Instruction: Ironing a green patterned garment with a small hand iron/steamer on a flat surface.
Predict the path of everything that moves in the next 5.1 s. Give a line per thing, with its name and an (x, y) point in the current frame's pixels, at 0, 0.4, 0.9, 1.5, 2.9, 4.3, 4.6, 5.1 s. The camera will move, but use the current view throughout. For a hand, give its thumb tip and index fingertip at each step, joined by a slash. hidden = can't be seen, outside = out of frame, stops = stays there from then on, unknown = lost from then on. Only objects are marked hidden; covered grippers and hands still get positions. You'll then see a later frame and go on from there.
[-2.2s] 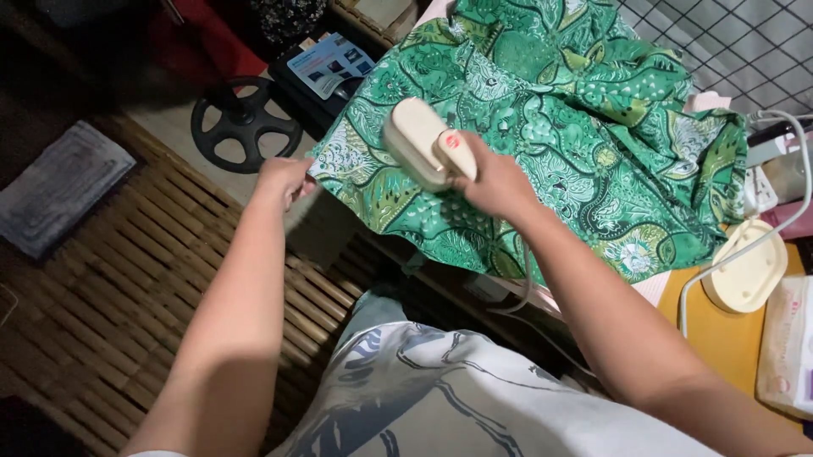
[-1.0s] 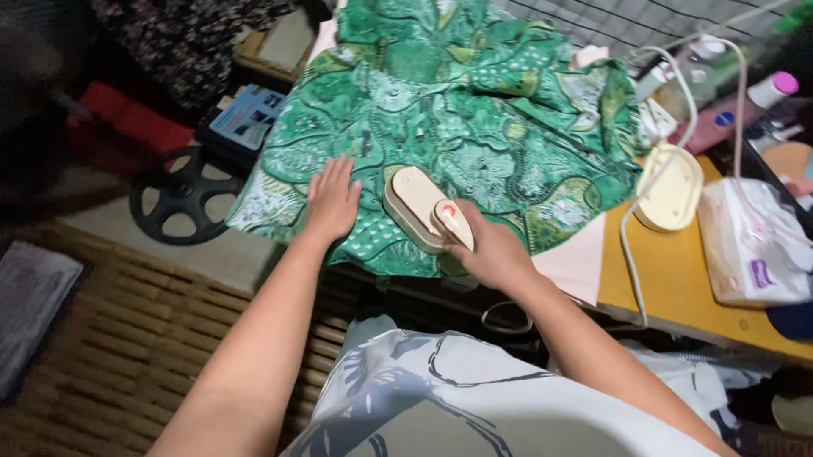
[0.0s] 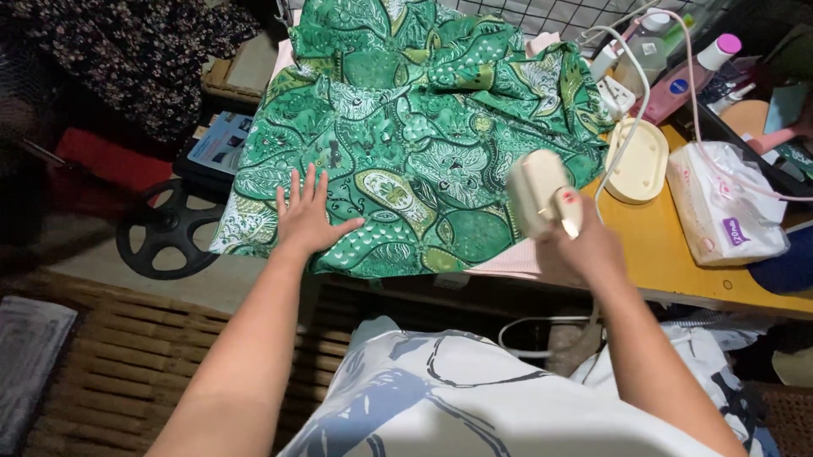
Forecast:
cream handheld iron: (544, 194) (508, 226) (570, 167) (583, 182) (631, 120) (631, 120) (648, 155) (665, 165)
green patterned garment: (406, 140) (406, 140) (406, 140) (406, 140) (403, 133) (394, 85) (414, 104) (414, 104)
left hand: (363, 227)/(320, 171) (364, 228)/(320, 170) (363, 227)/(321, 169) (358, 223)/(319, 169) (301, 106)/(273, 65) (401, 190)/(392, 150) (428, 222)/(422, 183) (428, 241)/(420, 206)
right hand: (552, 231)/(574, 197) (522, 264)/(542, 217) (571, 195)/(597, 166) (586, 217)/(609, 182) (466, 88)/(478, 30) (502, 182)/(511, 163) (645, 184)/(684, 158) (651, 192)/(690, 192)

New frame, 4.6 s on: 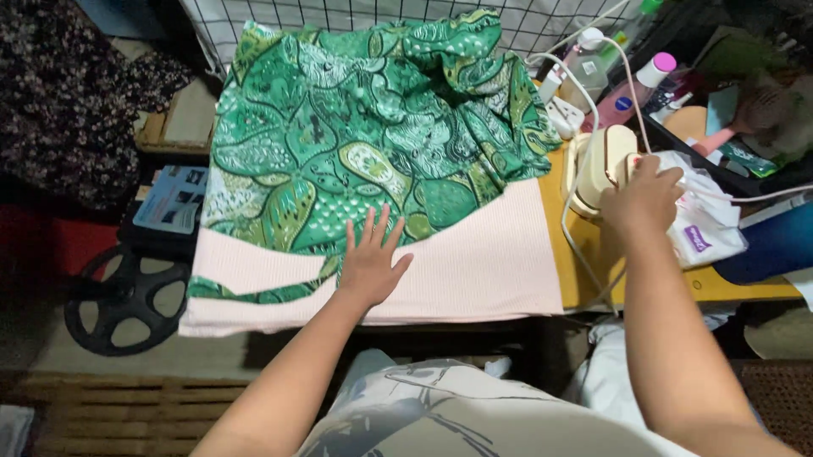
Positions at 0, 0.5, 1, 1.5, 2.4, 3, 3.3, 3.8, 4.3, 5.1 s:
cream handheld iron: (615, 168) (632, 177) (459, 249) (360, 196) (295, 245) (309, 249) (393, 214) (461, 203) (470, 199) (371, 259)
green patterned garment: (375, 127) (375, 127) (375, 127) (375, 127) (375, 127) (375, 127) (375, 127) (375, 127) (383, 152) (399, 168)
left hand: (411, 257)/(399, 217) (414, 275)/(401, 240) (327, 270)/(304, 243) (308, 272)/(284, 243) (297, 270)/(260, 240) (297, 269)/(245, 242) (307, 250)/(292, 211) (346, 256)/(352, 212) (404, 251)/(423, 226) (282, 220)/(267, 225)
right hand: (613, 191)/(644, 163) (621, 198)/(656, 193) (477, 269)/(498, 239) (393, 216)/(404, 186) (359, 265)/(354, 224) (364, 268)/(369, 229) (427, 247)/(441, 217) (478, 243)/(501, 223) (484, 243)/(507, 220) (411, 288)/(423, 254)

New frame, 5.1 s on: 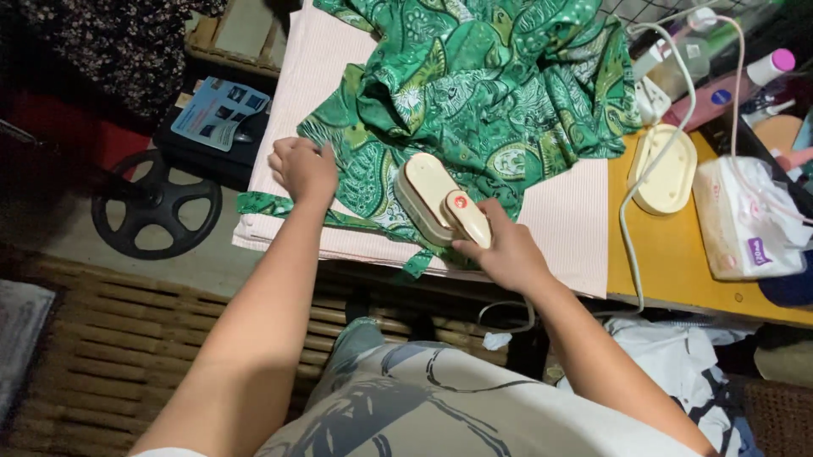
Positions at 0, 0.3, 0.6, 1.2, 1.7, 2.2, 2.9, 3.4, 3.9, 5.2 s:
cream handheld iron: (438, 201) (427, 139) (408, 188) (380, 180) (360, 136) (349, 120) (430, 159) (454, 198) (680, 171) (706, 158)
green patterned garment: (470, 114) (470, 100) (464, 110) (466, 111) (467, 105) (464, 87) (461, 83) (461, 83) (461, 83) (491, 112)
left hand: (330, 150)/(315, 153) (282, 145)/(279, 150) (265, 139)/(265, 147) (275, 142)/(266, 146) (274, 143)/(261, 146) (276, 144)/(263, 146) (338, 121)/(341, 113) (375, 146)/(369, 113) (453, 180)/(424, 136) (493, 254)/(482, 255)
right hand: (458, 242)/(476, 210) (443, 182)/(461, 149) (440, 226)/(448, 190) (419, 223)/(420, 181) (389, 175)/(397, 140) (383, 164)/(391, 130) (448, 206)/(462, 173) (474, 246)/(490, 214) (657, 215)/(689, 213) (497, 150)/(515, 119)

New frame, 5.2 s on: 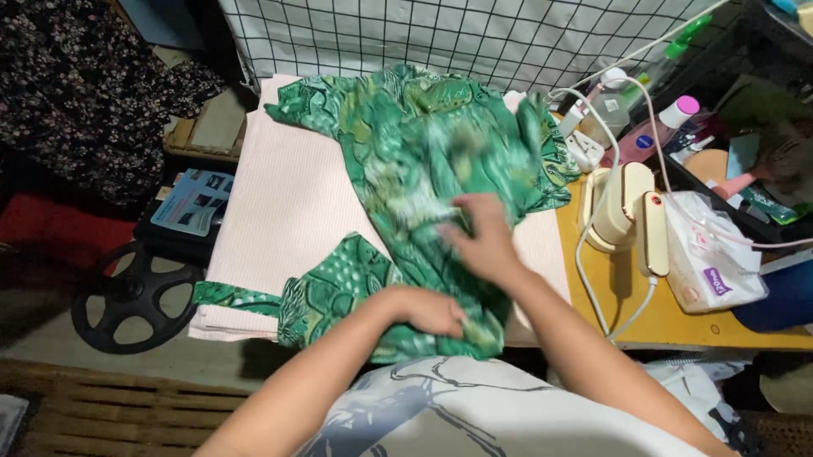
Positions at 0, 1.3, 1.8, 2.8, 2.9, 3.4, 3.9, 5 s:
green patterned garment: (426, 203) (396, 312) (348, 369) outside outside (312, 416) (380, 397) (431, 284)
left hand: (457, 327)/(449, 328) (398, 330)/(422, 303) (352, 305)/(369, 272) outside outside (140, 431)/(136, 405) (212, 377)/(187, 364) (290, 189)/(299, 154)
right hand: (443, 230)/(455, 202) (442, 262)/(464, 238) (387, 360)/(361, 319) (252, 442)/(245, 437) (273, 352)/(266, 350) (412, 235)/(407, 246) (503, 217)/(499, 229) (545, 166)/(546, 160)

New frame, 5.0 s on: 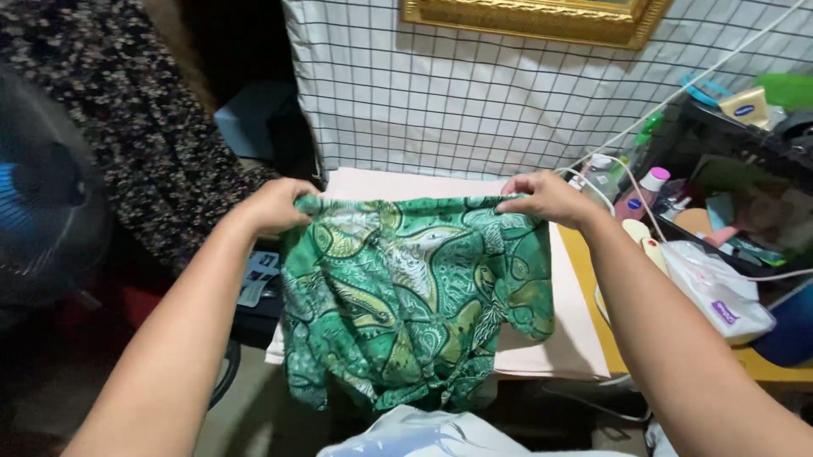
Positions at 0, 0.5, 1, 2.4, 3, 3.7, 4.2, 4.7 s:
green patterned garment: (413, 292) (420, 294) (455, 295) (408, 238) (418, 243) (419, 255) (425, 244) (425, 244)
left hand: (310, 226)/(320, 203) (304, 219)/(298, 215) (285, 187)/(284, 185) (352, 148)/(344, 149) (395, 168)/(403, 154) (443, 203)/(445, 185) (443, 204)/(445, 188) (415, 194)/(417, 179)
right hand: (502, 209)/(504, 205) (544, 189)/(542, 192) (619, 158)/(619, 171) (485, 168)/(493, 158) (532, 215)/(537, 218) (545, 225)/(562, 215) (495, 197)/(495, 184) (471, 197)/(480, 182)

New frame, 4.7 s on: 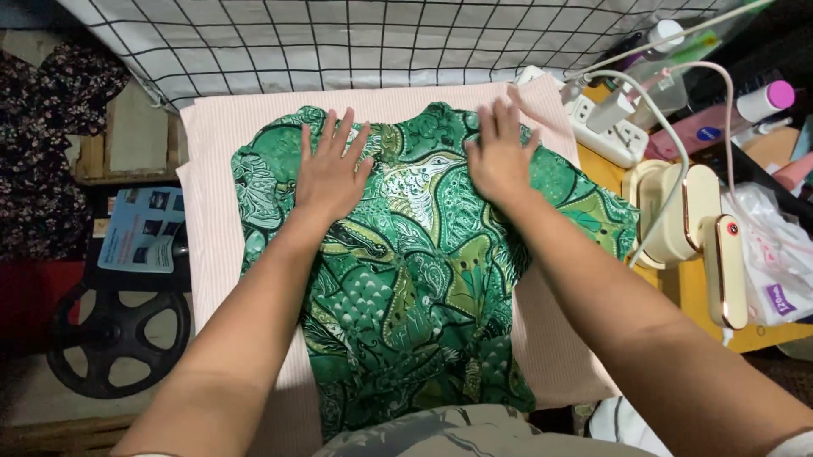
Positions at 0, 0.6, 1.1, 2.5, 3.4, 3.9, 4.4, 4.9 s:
cream handheld iron: (696, 228) (696, 228) (696, 228) (746, 201) (511, 162) (504, 190) (500, 181) (497, 168)
left hand: (369, 160)/(366, 123) (369, 152)/(365, 111) (429, 120)/(407, 80) (551, 273)/(558, 230) (460, 254)/(446, 212) (448, 253)/(431, 215) stops
right hand: (463, 143)/(475, 106) (465, 198)/(469, 154) (538, 259)/(547, 227) (761, 259)/(761, 261) (535, 212)/(546, 204) (541, 247)/(550, 234) (530, 236)/(542, 214) (533, 222)/(547, 204)

